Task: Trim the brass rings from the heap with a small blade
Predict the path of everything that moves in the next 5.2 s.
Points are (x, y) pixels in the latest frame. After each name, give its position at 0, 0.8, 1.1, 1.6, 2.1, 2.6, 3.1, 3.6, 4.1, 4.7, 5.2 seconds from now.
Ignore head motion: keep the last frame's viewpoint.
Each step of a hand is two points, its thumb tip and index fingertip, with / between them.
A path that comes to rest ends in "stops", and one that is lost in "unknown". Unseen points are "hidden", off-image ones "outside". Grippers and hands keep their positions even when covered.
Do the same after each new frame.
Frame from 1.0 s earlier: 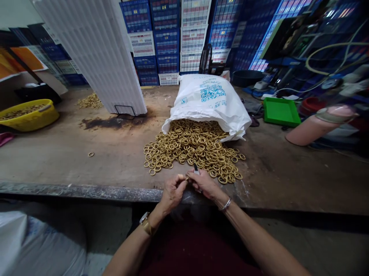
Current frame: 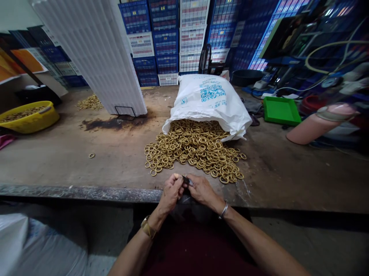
small blade: (188, 181) (196, 172) (191, 173) (194, 173) (192, 176) (192, 174) (188, 184) (188, 176) (169, 163) (194, 165) (198, 174)
bunch of brass rings: hidden hidden hidden hidden (178, 190) (179, 192) (179, 188) (183, 190) (170, 202) (171, 192) hidden
brass ring: (183, 179) (183, 180) (183, 182) (183, 179) (182, 180) (183, 185) (180, 184) (185, 187) (175, 193) hidden hidden
brass ring: hidden hidden hidden hidden hidden hidden hidden hidden hidden (186, 169) (187, 179)
left hand: (181, 177)/(183, 182) (181, 180)/(181, 186) (180, 180)/(179, 185) (181, 179)/(179, 179) (181, 180)/(182, 181) (183, 181)/(186, 184) (180, 180)/(183, 186) (185, 185)/(186, 190) (175, 193)/(174, 195) (171, 181)/(176, 182) (183, 176)/(183, 178)
right hand: (190, 185)/(186, 186) (189, 176)/(190, 180) (184, 181)/(186, 186) (186, 178)/(188, 180) (184, 179)/(183, 178) (184, 178)/(184, 182) (191, 188)/(187, 190) (191, 180)/(189, 181) (167, 166)/(166, 161) (187, 167)/(187, 168) (189, 177)/(190, 179)

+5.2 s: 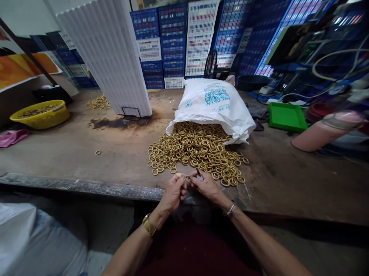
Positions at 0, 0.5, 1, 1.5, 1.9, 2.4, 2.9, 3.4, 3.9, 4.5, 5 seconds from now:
small blade: (199, 175) (198, 174) (191, 181) (187, 172) (176, 166) (194, 167) (199, 171) (199, 173) (188, 183) (188, 161) (198, 164)
bunch of brass rings: hidden hidden hidden hidden (170, 195) (172, 188) hidden hidden hidden (173, 192) (173, 187)
left hand: (185, 176)/(185, 178) (190, 179)/(189, 184) (187, 178)/(187, 184) (188, 184)/(187, 189) (175, 182)/(175, 183) (177, 179)/(176, 179) (190, 179)/(190, 182) (185, 178)/(185, 182) (184, 179)/(183, 184) (176, 179)/(178, 184) (177, 175)/(176, 179)
right hand: (190, 177)/(191, 179) (189, 176)/(190, 180) (192, 185)/(190, 187) (188, 175)/(185, 174) (176, 169)/(177, 167) (187, 172)/(187, 170) (190, 175)/(192, 178) (191, 175)/(192, 180) (191, 185)/(187, 185) (189, 162)/(189, 159) (191, 165)/(192, 168)

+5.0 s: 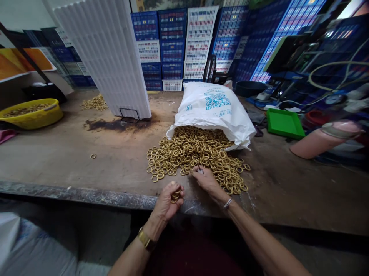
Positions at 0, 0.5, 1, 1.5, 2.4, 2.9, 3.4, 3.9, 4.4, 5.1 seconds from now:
small blade: (200, 170) (204, 176) (201, 181) (203, 180) (198, 179) (199, 173) (204, 176) (205, 176) (201, 179) (200, 180)
bunch of brass rings: (175, 196) hidden hidden hidden (184, 202) (176, 197) (175, 196) (181, 196) (182, 199) (186, 198)
brass ring: (192, 172) (194, 187) (191, 187) (191, 188) (189, 190) hidden hidden hidden hidden hidden
brass ring: hidden hidden hidden hidden hidden hidden (196, 177) (190, 182) stops
left hand: (179, 183)/(177, 187) (189, 190)/(193, 185) (191, 190)/(192, 192) (190, 189)/(189, 193) (188, 191)/(187, 196) (180, 186)/(180, 186) (180, 184)/(178, 186) (186, 185)/(186, 182) (187, 185)/(189, 185) (192, 188)/(191, 189)
right hand: (192, 172)/(193, 175) (196, 184)/(197, 186) (193, 184)/(193, 186) (194, 183)/(195, 188) (198, 181)/(196, 179) (199, 175)/(198, 173) (198, 175)/(197, 175) (194, 178)/(195, 178) (190, 181)/(190, 182) (191, 183)/(192, 186)

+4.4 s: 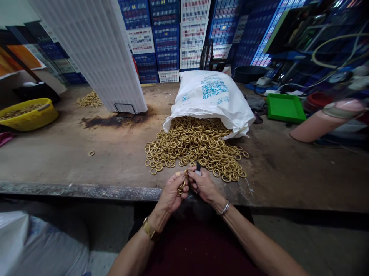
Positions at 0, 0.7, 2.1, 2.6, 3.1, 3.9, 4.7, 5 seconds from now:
small blade: (198, 169) (198, 170) (190, 173) (189, 174) (200, 172) (199, 174) (191, 185) (190, 185)
bunch of brass rings: (180, 189) (184, 188) (187, 202) hidden hidden hidden hidden hidden
brass ring: (186, 175) (188, 174) (195, 190) hidden hidden hidden hidden hidden
brass ring: hidden hidden hidden hidden (191, 174) (190, 182) (187, 179) (186, 179)
left hand: (184, 175)/(186, 175) (189, 177)/(189, 179) (194, 193)/(190, 196) (188, 202)/(187, 208) (197, 218)/(199, 217) (189, 181)/(190, 183) stops
right hand: (188, 171)/(188, 173) (189, 173)/(190, 176) (192, 178)/(190, 179) (190, 177)/(189, 173) (194, 175)/(194, 178) (191, 177)/(193, 182) (192, 188)/(189, 190) (192, 188)/(189, 190)

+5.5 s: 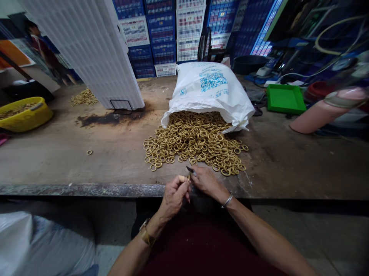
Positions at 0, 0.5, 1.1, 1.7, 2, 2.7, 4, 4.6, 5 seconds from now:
small blade: (191, 171) (196, 161) (200, 163) (193, 168) (193, 165) (190, 173) (194, 162) (195, 166) (194, 171)
brass ring: (189, 178) (182, 181) hidden hidden hidden hidden hidden hidden hidden
brass ring: hidden hidden hidden hidden hidden hidden (187, 165) (185, 171) (185, 173)
left hand: (188, 181)/(189, 185) (180, 177)/(181, 179) (186, 175)/(183, 170) (181, 170)/(183, 172) (185, 173)/(187, 175) (183, 172)/(185, 176) (176, 170)/(176, 174) (185, 173)/(186, 177) (184, 173)/(186, 177)
right hand: (194, 176)/(191, 176) (194, 162)/(196, 160) (192, 165)/(192, 168) (188, 169)/(186, 166) (187, 166)/(188, 169) (189, 174)/(187, 176) (191, 163)/(191, 164) (188, 169)/(190, 172) (191, 173)/(190, 176)

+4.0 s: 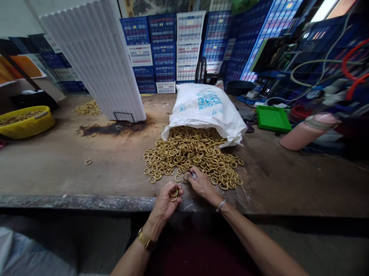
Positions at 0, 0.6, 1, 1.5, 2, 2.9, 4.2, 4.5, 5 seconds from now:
small blade: (193, 175) (194, 178) (193, 184) (186, 184) (179, 176) (192, 175) (185, 188) (184, 188) (188, 171)
bunch of brass rings: (174, 195) hidden hidden hidden (170, 198) hidden hidden hidden (177, 205)
brass ring: (186, 177) (185, 183) (185, 185) (182, 184) (175, 187) hidden hidden hidden hidden
left hand: (175, 182)/(176, 186) (185, 185)/(185, 189) (184, 185)/(185, 190) (184, 187)/(184, 194) (172, 185)/(173, 186) (181, 187)/(184, 184) (181, 186)/(180, 191) (180, 186)/(179, 192) (182, 190)/(183, 196)
right hand: (190, 176)/(190, 176) (187, 181)/(190, 184) (190, 186)/(189, 189) (191, 186)/(186, 185) (178, 180)/(179, 176) (185, 185)/(186, 183) (188, 191)/(184, 194) (188, 191)/(184, 193) (187, 173)/(186, 169)

